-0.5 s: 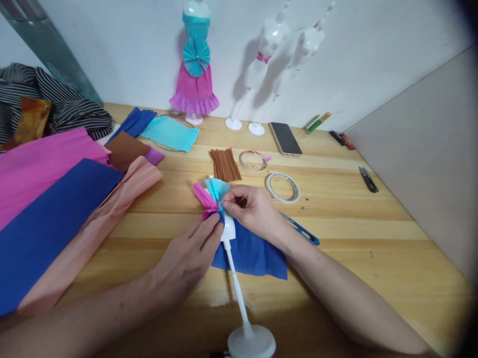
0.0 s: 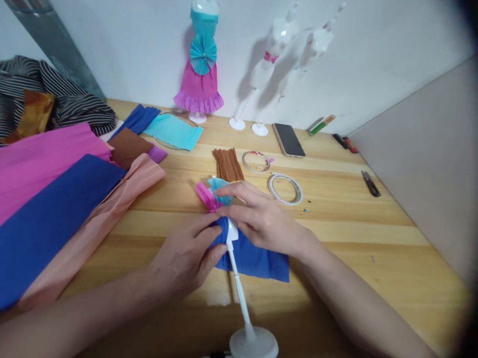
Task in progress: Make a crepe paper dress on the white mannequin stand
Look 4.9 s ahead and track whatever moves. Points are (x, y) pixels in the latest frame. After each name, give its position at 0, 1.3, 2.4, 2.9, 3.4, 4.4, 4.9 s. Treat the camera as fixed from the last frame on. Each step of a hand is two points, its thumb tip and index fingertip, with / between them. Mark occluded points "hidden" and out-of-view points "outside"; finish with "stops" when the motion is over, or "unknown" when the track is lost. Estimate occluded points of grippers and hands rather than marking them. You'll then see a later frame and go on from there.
left hand: (220, 245)/(224, 237) (210, 214)/(212, 220) (214, 216)/(217, 224) (213, 216)/(215, 223) (222, 240)/(232, 230) (224, 243)/(228, 228) (238, 251)/(230, 235)
right hand: (236, 214)/(218, 217) (230, 221)/(228, 229) (228, 213)/(224, 217) (239, 214)/(233, 223) (235, 210)/(231, 215) stops

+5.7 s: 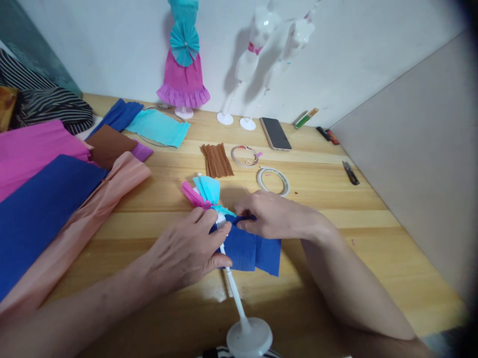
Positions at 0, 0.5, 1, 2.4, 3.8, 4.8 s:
left hand: (228, 257)/(226, 227) (227, 255)/(225, 227) (223, 254)/(223, 228) (225, 257)/(224, 230) (207, 239)/(216, 225) (204, 240)/(212, 231)
right hand: (243, 222)/(248, 228) (234, 207)/(234, 216) (234, 201)/(232, 206) (230, 209)/(232, 218) (227, 208)/(231, 223) (220, 200)/(218, 207)

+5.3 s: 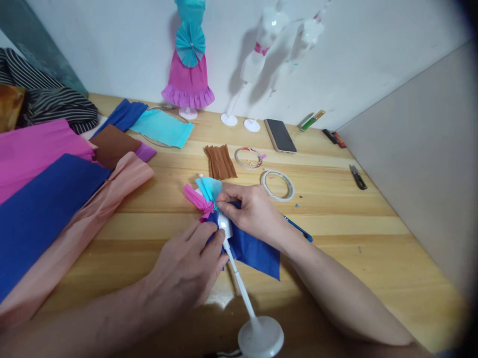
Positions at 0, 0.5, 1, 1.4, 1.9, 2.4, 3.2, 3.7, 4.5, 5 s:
dark blue crepe paper skirt strip: (252, 250) (254, 249) (251, 250) (254, 250) (256, 248) (254, 246) (253, 244) (252, 242) (247, 241) (247, 240)
left hand: (223, 251)/(227, 235) (206, 236)/(222, 226) (216, 212)/(212, 225) (219, 216)/(219, 219) (218, 233)/(224, 224) (220, 237)/(226, 224) (218, 239)/(227, 224) (219, 238)/(227, 225) (216, 235)/(222, 235) (219, 246)/(222, 244)
right hand: (223, 204)/(221, 211) (223, 204)/(221, 211) (223, 204)/(221, 210) (222, 203)/(222, 210) (221, 203)/(221, 210) (221, 203)/(222, 210) (245, 214)/(249, 222) (239, 208)/(233, 218) (225, 207)/(227, 220) (224, 208)/(227, 221)

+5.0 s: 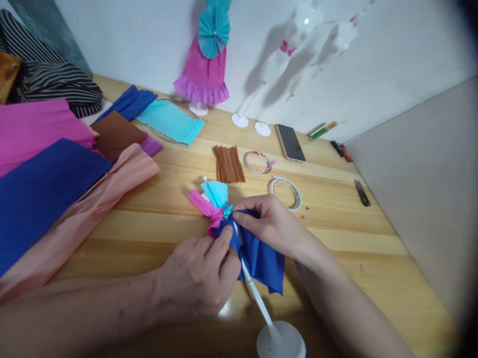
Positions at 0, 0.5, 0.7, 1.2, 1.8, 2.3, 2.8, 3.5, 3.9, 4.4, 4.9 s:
white mannequin stand with pink and turquoise paper bodice: (241, 255) (242, 256) (242, 256) (243, 257) (244, 258) (244, 259) (240, 263) (209, 260) (200, 256) (204, 256) (203, 259)
dark blue crepe paper skirt strip: (258, 254) (257, 254) (257, 253) (257, 254) (263, 258) (262, 254) (265, 259) (245, 255) (242, 251) (245, 257) (243, 260)
left hand: (227, 257)/(229, 254) (209, 225)/(222, 228) (210, 230)/(222, 235) (211, 228)/(223, 232) (228, 229)/(229, 234) (216, 251)/(218, 266) (280, 315)/(269, 316) (220, 310)/(206, 323) (204, 306)/(190, 315) (213, 313)/(200, 323) (212, 321)/(202, 337)
right hand: (233, 215)/(235, 229) (235, 214)/(235, 228) (237, 214)/(237, 226) (237, 214)/(239, 228) (245, 222)/(245, 231) (246, 217)/(254, 231) (248, 214)/(251, 225) (247, 239)/(261, 242) (244, 236)/(256, 238) (233, 224)/(248, 237) (222, 227)/(219, 235)

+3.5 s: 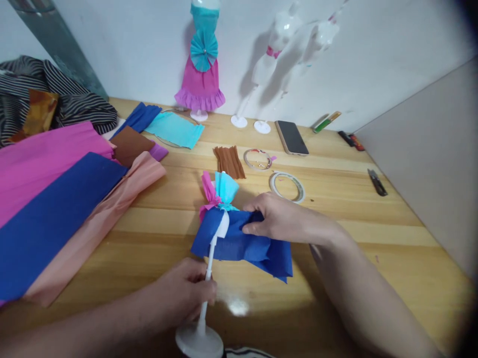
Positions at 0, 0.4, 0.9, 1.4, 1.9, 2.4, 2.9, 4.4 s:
dark blue crepe paper skirt strip: (245, 243) (242, 239) (243, 241) (241, 244) (239, 246) (237, 252) (238, 254) (234, 256)
left hand: (223, 288)/(211, 300) (209, 286)/(198, 294) (218, 292)/(207, 302) (218, 300)/(209, 313) (220, 292)/(207, 309) (216, 245)/(203, 244) (204, 219)/(201, 229) (204, 211)/(200, 221)
right hand: (246, 229)/(259, 230) (244, 226)/(255, 227) (231, 214)/(245, 225) (221, 216)/(220, 225) (235, 223)/(236, 221) (230, 221)/(228, 218) (227, 217)/(218, 224) (221, 219)/(213, 221)

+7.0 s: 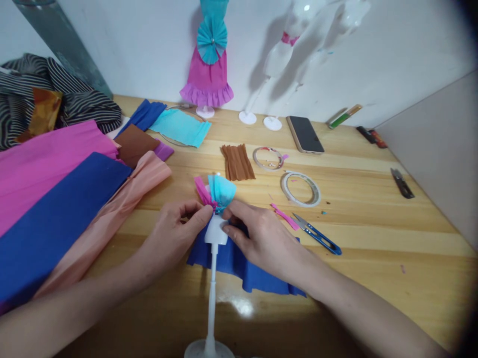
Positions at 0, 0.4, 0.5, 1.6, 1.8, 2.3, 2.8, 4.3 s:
dark blue crepe paper skirt strip: (242, 265) (247, 269) (248, 268) (253, 249) (254, 249) (250, 257) (254, 255) (250, 248)
left hand: (215, 209)/(208, 229) (221, 237)/(210, 232) (222, 238)/(212, 237) (217, 238)/(209, 232) (217, 238)/(209, 232) (213, 236)/(213, 227) (210, 232)/(222, 235) (208, 222)/(187, 241)
right hand: (228, 226)/(224, 225) (231, 228)/(228, 221) (231, 231)/(227, 219) (249, 216)/(237, 211) (241, 216)/(234, 211) (234, 222)/(222, 206) (249, 232)/(225, 198) (250, 221)/(253, 229)

